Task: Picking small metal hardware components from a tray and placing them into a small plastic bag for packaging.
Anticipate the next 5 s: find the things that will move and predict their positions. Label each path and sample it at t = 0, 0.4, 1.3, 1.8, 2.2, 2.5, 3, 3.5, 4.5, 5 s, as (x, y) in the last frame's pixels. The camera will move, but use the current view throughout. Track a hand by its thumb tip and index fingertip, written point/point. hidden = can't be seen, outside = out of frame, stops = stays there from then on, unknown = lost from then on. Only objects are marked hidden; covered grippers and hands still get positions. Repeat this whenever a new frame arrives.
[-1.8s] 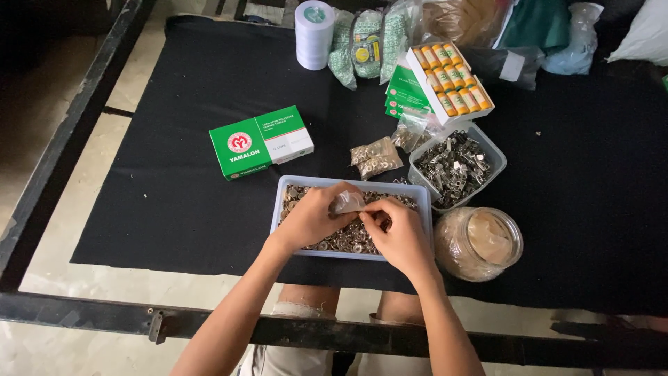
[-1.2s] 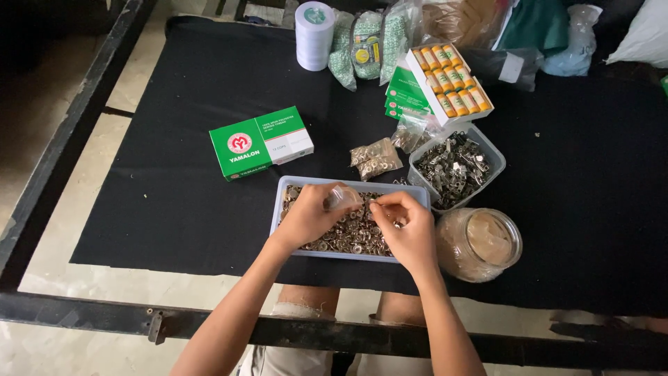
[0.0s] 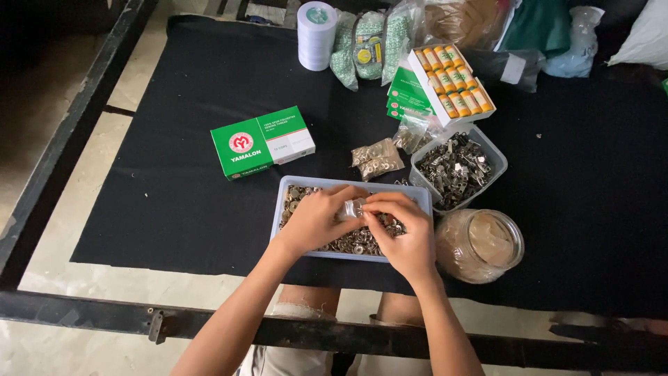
small clear plastic bag: (352, 209) (335, 190) (343, 200) (337, 193) (334, 194) (334, 196) (337, 197) (341, 198) (345, 207) (341, 203)
left hand: (368, 224)/(365, 198) (354, 198)/(339, 188) (357, 212)/(354, 211) (351, 204)/(345, 192) (349, 200)/(334, 206) (350, 199)/(336, 211) (347, 207)/(335, 192) (356, 204)/(343, 216) (353, 212)/(364, 197) (345, 210)/(353, 194)
right hand: (367, 211)/(364, 207) (375, 210)/(371, 201) (365, 216)/(365, 202) (349, 230)/(347, 217) (357, 223)/(353, 211) (353, 229)/(354, 207) (355, 217)/(372, 205) (352, 227)/(368, 204) (377, 204)/(369, 198) (374, 207)/(372, 200)

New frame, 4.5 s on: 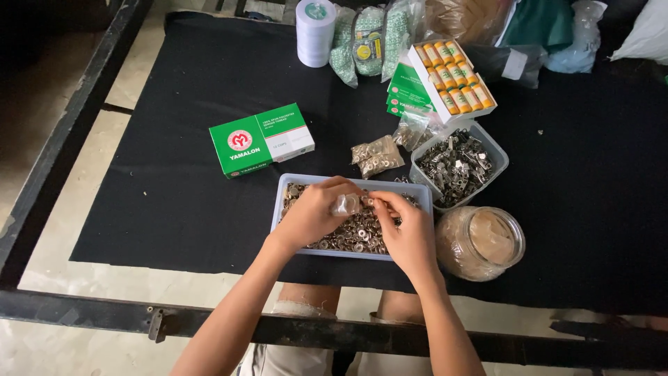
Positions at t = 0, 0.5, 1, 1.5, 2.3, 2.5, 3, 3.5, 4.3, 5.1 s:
small clear plastic bag: (345, 205) (341, 200) (350, 221) (350, 218) (349, 209) (351, 210) (350, 195) (353, 203) (338, 193) (350, 195)
left hand: (353, 210)/(365, 194) (346, 208)/(354, 191) (347, 232)/(363, 215) (348, 233)/(363, 213) (370, 224)/(364, 199) (364, 225)/(362, 199) (361, 213)/(357, 177) (366, 220)/(364, 198) (348, 198)/(341, 188) (361, 214)/(347, 195)
right hand: (378, 201)/(370, 195) (375, 204)/(373, 197) (376, 208)/(377, 207) (380, 206)/(378, 199) (371, 208)/(371, 204) (369, 214)/(361, 199) (381, 204)/(376, 192) (367, 210)/(377, 192) (361, 221)/(357, 214) (367, 212)/(368, 203)

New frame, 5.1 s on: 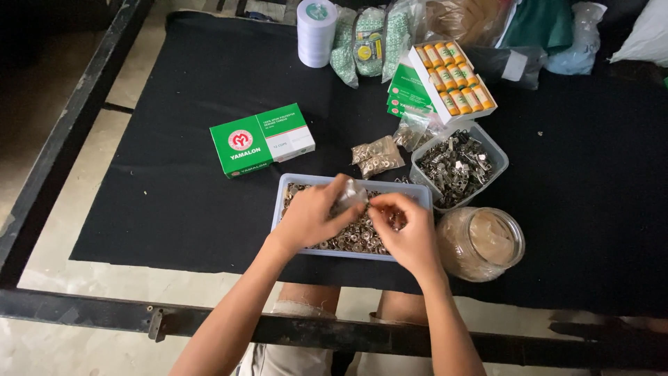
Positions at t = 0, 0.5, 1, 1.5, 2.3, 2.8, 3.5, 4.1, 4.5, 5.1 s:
small clear plastic bag: (351, 195) (347, 193) (344, 183) (345, 186) (346, 186) (348, 186) (350, 190) (344, 186) (346, 180) (354, 188)
left hand: (361, 214)/(348, 196) (361, 208)/(340, 196) (351, 193)/(338, 191) (356, 198)/(336, 195) (353, 197)/(337, 193) (356, 199)/(343, 189) (362, 209)/(352, 192) (346, 199)/(336, 197) (345, 192)/(336, 193) (350, 203)/(344, 195)
right hand: (368, 213)/(369, 204) (362, 220)/(361, 218) (348, 239)/(343, 237) (348, 239)/(345, 236) (350, 237)/(341, 236) (369, 207)/(366, 200) (381, 200)/(376, 189) (358, 220)/(365, 198) (368, 206)/(373, 189) (367, 205)/(374, 188)

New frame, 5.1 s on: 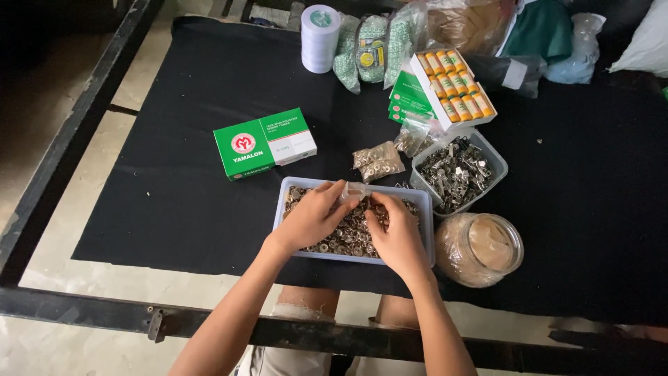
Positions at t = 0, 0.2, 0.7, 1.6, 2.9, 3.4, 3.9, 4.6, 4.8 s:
small clear plastic bag: (354, 192) (352, 192) (352, 193) (347, 189) (351, 208) stops
left hand: (350, 206)/(344, 199) (354, 205)/(347, 201) (355, 205)/(346, 200) (350, 200)/(344, 192) (352, 225)/(359, 201) (350, 222)/(355, 204) (351, 218)/(355, 198) (348, 222)/(354, 210) (350, 217)/(351, 208)
right hand: (367, 209)/(374, 193) (368, 207)/(372, 195) (369, 206)/(372, 196) (374, 204)/(373, 204) (361, 220)/(366, 215) (371, 216)/(372, 211) stops

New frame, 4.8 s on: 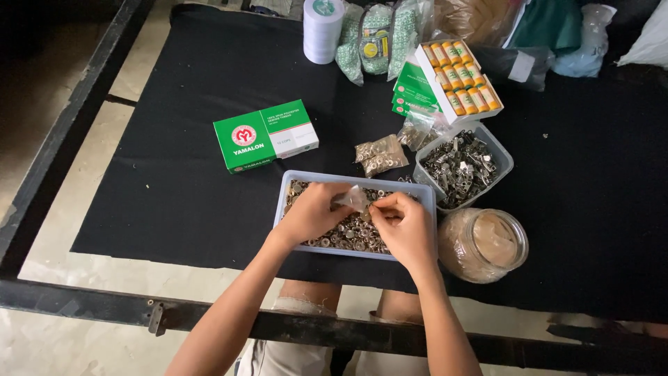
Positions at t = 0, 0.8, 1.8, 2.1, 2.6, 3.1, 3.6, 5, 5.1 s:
small clear plastic bag: (353, 198) (347, 191) (347, 195) (346, 192) (354, 203) (339, 181) (345, 186) (348, 191) (348, 191)
left hand: (352, 211)/(354, 203) (357, 209)/(350, 200) (362, 206)/(369, 204) (361, 202)/(368, 201) (364, 219)/(360, 202) (345, 191)/(331, 185) (353, 195)/(345, 201) (356, 205)/(350, 187) (354, 208)/(351, 186)
right hand: (371, 211)/(374, 206) (361, 217)/(360, 207) (362, 213)/(364, 201) (361, 216)/(367, 207) (368, 207)/(373, 201) (375, 205)/(375, 195) (347, 235)/(361, 198) (365, 222)/(366, 214) (364, 226)/(363, 213)

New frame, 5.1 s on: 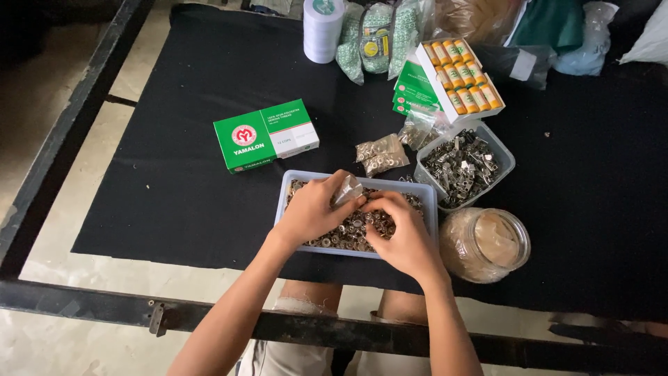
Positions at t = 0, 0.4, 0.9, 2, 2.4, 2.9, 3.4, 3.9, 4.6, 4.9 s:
left hand: (354, 207)/(351, 185) (363, 204)/(352, 187) (368, 220)/(360, 192) (357, 181)/(351, 185) (351, 180)/(351, 183) (355, 182)/(350, 179) (350, 204)/(348, 181) (349, 217)/(351, 194) (359, 201)/(359, 187) (360, 205)/(362, 191)
right hand: (364, 226)/(364, 212) (372, 208)/(375, 202) (375, 203)/(372, 194) (369, 212)/(364, 194) (384, 212)/(370, 192) (379, 215)/(369, 198) (354, 222)/(365, 207) (365, 219)/(362, 211) (374, 209)/(365, 197) (364, 216)/(365, 205)

